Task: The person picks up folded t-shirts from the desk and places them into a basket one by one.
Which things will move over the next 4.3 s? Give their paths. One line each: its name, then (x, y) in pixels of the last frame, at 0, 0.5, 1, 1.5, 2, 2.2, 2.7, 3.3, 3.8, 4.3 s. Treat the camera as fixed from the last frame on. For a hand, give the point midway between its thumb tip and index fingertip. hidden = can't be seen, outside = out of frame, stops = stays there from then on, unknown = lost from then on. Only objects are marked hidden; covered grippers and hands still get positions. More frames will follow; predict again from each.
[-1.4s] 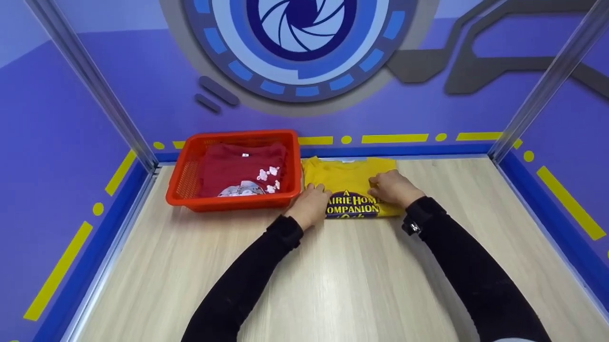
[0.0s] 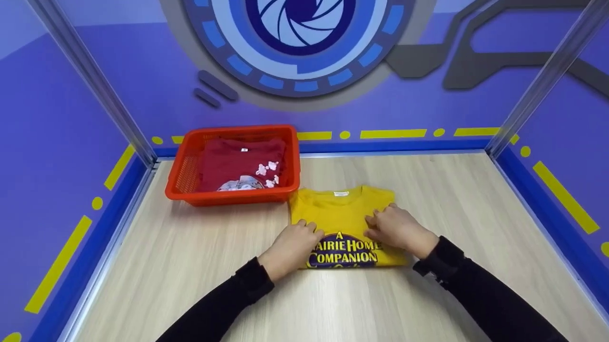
yellow folded t-shirt: (344, 229) (344, 240) (346, 241) (346, 241) (346, 243) (346, 244) (341, 236) (295, 190) (245, 174) (231, 166)
left hand: (320, 242) (318, 251) (304, 213) (304, 214) (307, 218) (307, 218) (301, 214) (249, 174) (199, 147) (193, 134)
right hand: (368, 230) (376, 247) (383, 207) (381, 210) (379, 213) (382, 213) (387, 204) (351, 171) (299, 145) (281, 137)

